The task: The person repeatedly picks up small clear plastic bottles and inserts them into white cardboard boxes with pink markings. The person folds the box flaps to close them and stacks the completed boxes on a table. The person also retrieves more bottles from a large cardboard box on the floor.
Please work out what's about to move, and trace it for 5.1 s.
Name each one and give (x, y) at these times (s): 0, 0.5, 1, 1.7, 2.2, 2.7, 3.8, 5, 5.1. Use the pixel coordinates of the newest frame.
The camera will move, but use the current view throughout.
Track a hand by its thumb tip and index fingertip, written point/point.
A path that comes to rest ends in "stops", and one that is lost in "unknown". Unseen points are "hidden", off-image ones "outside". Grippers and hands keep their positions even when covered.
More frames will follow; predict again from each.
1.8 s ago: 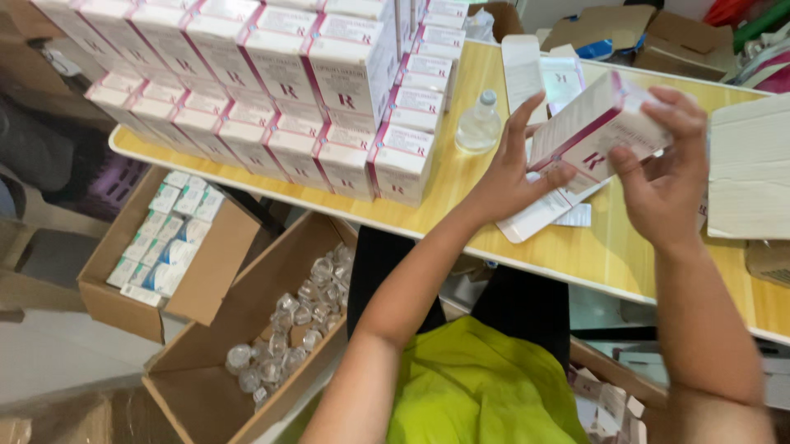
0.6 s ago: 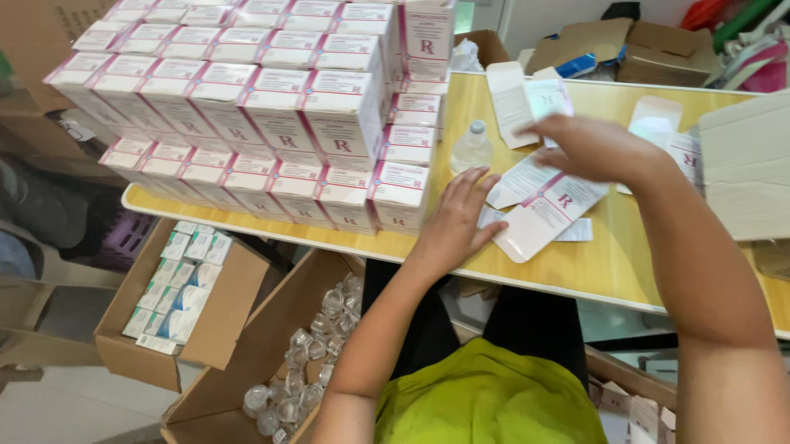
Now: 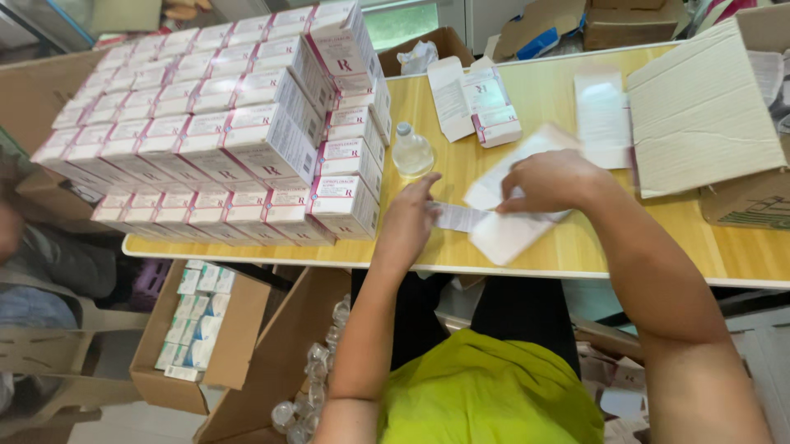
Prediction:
white and pink medicine box: (521, 201) (550, 188) (550, 188) (550, 188) (550, 188) (551, 192) (441, 188) (450, 182) (454, 184)
small clear plastic bottle: (411, 152) (411, 152) (470, 188) (474, 163) (518, 97) (567, 68) (539, 138) (520, 151) (520, 151)
printed paper leaflet: (458, 218) (476, 153) (496, 194) (481, 174) hidden hidden hidden hidden hidden
left hand: (439, 208)/(441, 173) (417, 143)/(427, 111) (486, 173)/(461, 156) (488, 137)/(445, 138) (485, 150)/(468, 147) (602, 218)/(573, 135) (445, 192)/(423, 148) (480, 191)/(435, 144) (479, 196)/(454, 152)
right hand: (500, 213)/(500, 194) (495, 157)/(500, 154) (485, 170)/(483, 166) (472, 194)/(483, 147) (506, 133)/(527, 76) (544, 97)/(579, 42) (533, 168)/(542, 116) (480, 161)/(482, 136) (489, 148)/(490, 125)

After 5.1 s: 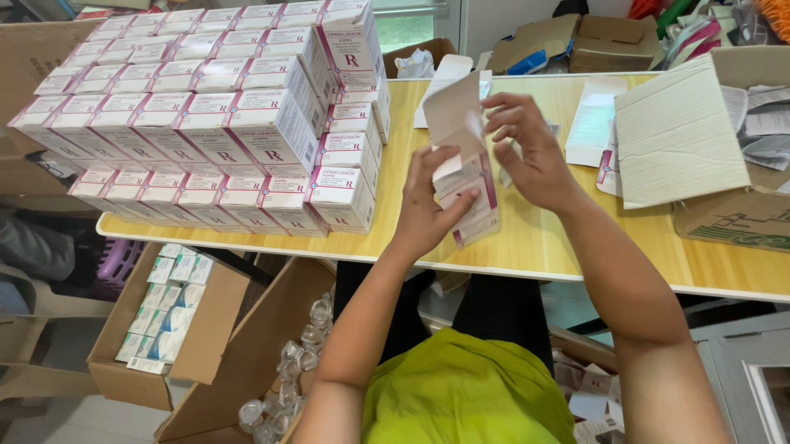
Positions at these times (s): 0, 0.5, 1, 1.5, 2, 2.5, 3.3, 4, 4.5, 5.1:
white and pink medicine box: (464, 175) (476, 203) (473, 203) (455, 169) (426, 148) (426, 148) (426, 148) (463, 118) (461, 173) (462, 177)
small clear plastic bottle: (531, 147) (531, 147) (531, 147) (531, 147) (531, 146) (530, 160) (518, 152) (544, 134) (524, 153) (496, 172)
printed paper leaflet: hidden hidden hidden (516, 141) (508, 149) (509, 160) (513, 169) (507, 154) (481, 163) (467, 164)
left hand: (476, 192)/(454, 147) (487, 212)/(457, 159) (464, 183)/(444, 149) (433, 155)/(402, 156) (540, 254)/(540, 239) (513, 200)/(493, 148) (513, 161)/(493, 144) (474, 156)/(450, 91) (486, 198)/(435, 127) (491, 218)/(447, 139)
right hand: (490, 145)/(492, 123) (503, 161)/(503, 149) (522, 161)/(513, 146) (513, 173)/(541, 83) (520, 165)/(529, 131) (527, 187)/(516, 148) (513, 181)/(511, 140) (525, 164)/(516, 121) (517, 187)/(502, 134) (503, 189)/(480, 148)

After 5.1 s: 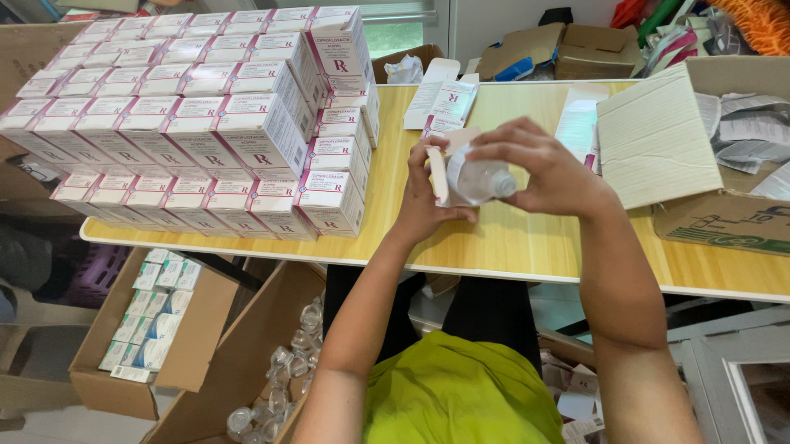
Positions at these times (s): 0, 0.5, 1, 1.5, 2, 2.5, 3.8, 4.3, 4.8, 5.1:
white and pink medicine box: (452, 183) (465, 196) (477, 207) (481, 208) (475, 190) (475, 191) (425, 113) (331, 64) (331, 73) (331, 73)
white and pink medicine box: (443, 100) (443, 100) (443, 100) (443, 100) (443, 100) (443, 100) (443, 100) (443, 100) (462, 98) (469, 166)
small clear plastic bottle: (480, 178) (480, 195) (488, 207) (480, 194) (473, 182) hidden hidden hidden hidden hidden
left hand: (480, 224)/(437, 145) (475, 232)/(454, 151) (486, 245)/(467, 173) (487, 235)/(470, 173) (460, 202)/(432, 149) (475, 216)/(469, 176) (438, 183)/(404, 158) (429, 172)/(406, 146) (444, 176)/(422, 148) (450, 174)/(428, 154)
right hand: (492, 195)/(469, 155) (508, 205)/(459, 182) (502, 216)/(468, 178) (501, 215)/(477, 186) (507, 180)/(502, 150) (496, 168)/(507, 140) (437, 131)/(452, 90) (341, 81)/(334, 41) (448, 146)/(458, 118) (473, 234)/(465, 192)

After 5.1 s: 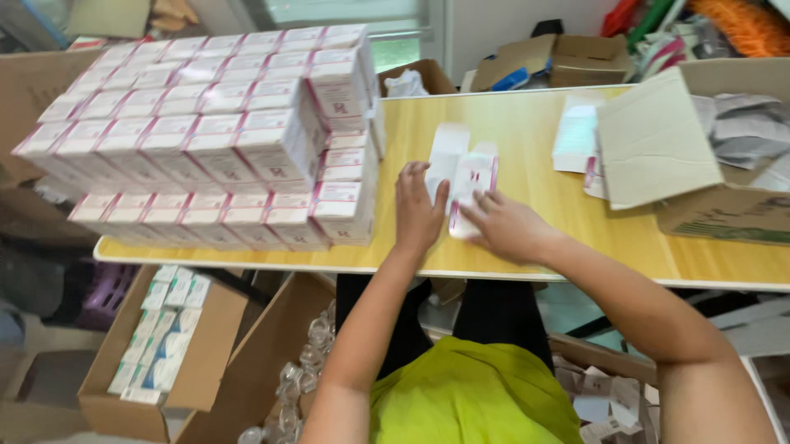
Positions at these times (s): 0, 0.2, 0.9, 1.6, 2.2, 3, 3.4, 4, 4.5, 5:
white and pink medicine box: (463, 179) (475, 209) (519, 219) stops
bunch of curled paper leaflets: hidden hidden (742, 129) (509, 202) hidden hidden hidden hidden hidden hidden
small clear plastic bottle: hidden hidden hidden hidden hidden hidden hidden (334, 419) (319, 410) (325, 407)
small clear plastic bottle: hidden hidden hidden hidden hidden hidden hidden outside (295, 434) (303, 432)
left hand: (449, 184)/(428, 166) (458, 201)/(439, 179) (456, 194)/(442, 177) (458, 214)/(436, 181) (324, 346)/(324, 339) (324, 394)/(317, 381) (335, 403)/(327, 386) (329, 429)/(338, 414) (292, 417)/(285, 421) (301, 422)/(283, 420)
right hand: (470, 240)/(462, 202) (534, 242)/(524, 196) (735, 111)/(740, 99) (512, 222)/(505, 200) (325, 368)/(312, 358) (311, 425)/(306, 409) (319, 438)/(311, 418) (333, 443)/(310, 413) (312, 435)/(313, 403) (317, 431)/(318, 403)

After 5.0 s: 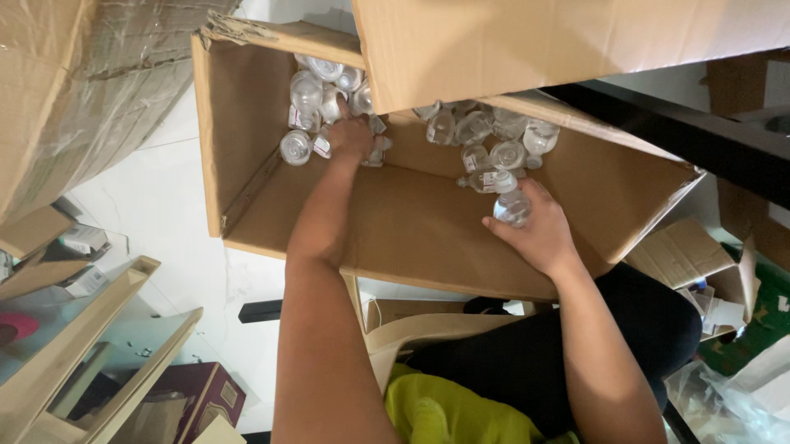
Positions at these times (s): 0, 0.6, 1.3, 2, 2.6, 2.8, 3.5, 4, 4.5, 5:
small clear plastic bottle: (512, 207) (492, 196) outside outside outside stops
small clear plastic bottle: (374, 150) (364, 156) (535, 443) outside outside outside outside outside outside outside
small clear plastic bottle: hidden (352, 127) (690, 353) outside outside outside outside stops
left hand: (383, 142)/(361, 116) (373, 143)/(359, 118) outside/(619, 381) outside outside outside outside outside outside outside
right hand: (486, 222)/(506, 192) (475, 223)/(492, 179) outside outside outside outside outside outside outside outside

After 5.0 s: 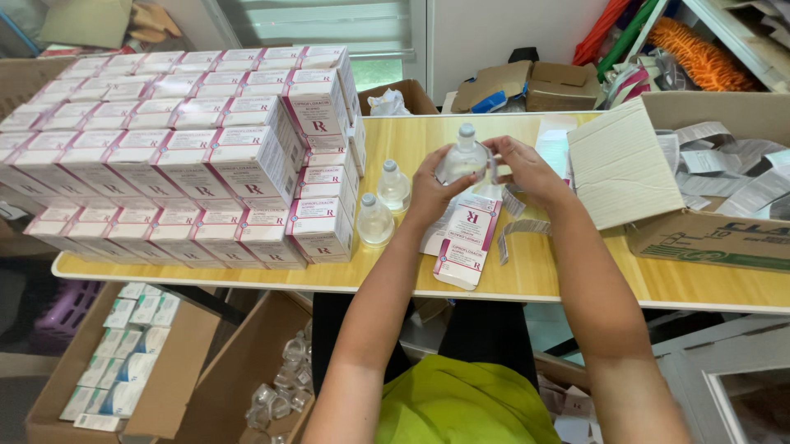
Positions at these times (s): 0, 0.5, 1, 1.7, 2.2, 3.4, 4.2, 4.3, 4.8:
white and pink medicine box: (464, 232) (464, 232) (464, 232) (465, 232) (454, 232) (460, 210) (458, 210) (458, 210) (479, 199)
small clear plastic bottle: (465, 159) (445, 149) (470, 145) (512, 126) (498, 164) hidden (509, 159) stops
printed paper leaflet: (489, 166) (450, 166) (472, 163) hidden hidden hidden hidden hidden hidden
left hand: (476, 181)/(456, 148) (463, 166)/(419, 131) (468, 182)/(423, 131) (474, 201)/(452, 160) (485, 249)/(464, 176) (473, 234)/(430, 178) (480, 232)/(426, 186) (480, 232)/(426, 185) (477, 230)/(454, 177)
right hand: (500, 139)/(484, 148) (457, 171)/(465, 136) (450, 167)/(467, 137) (496, 143)/(521, 115) (495, 190)/(510, 158) (472, 186)/(472, 147) (471, 199)/(452, 181) (473, 203)/(449, 183) (526, 191)/(472, 150)

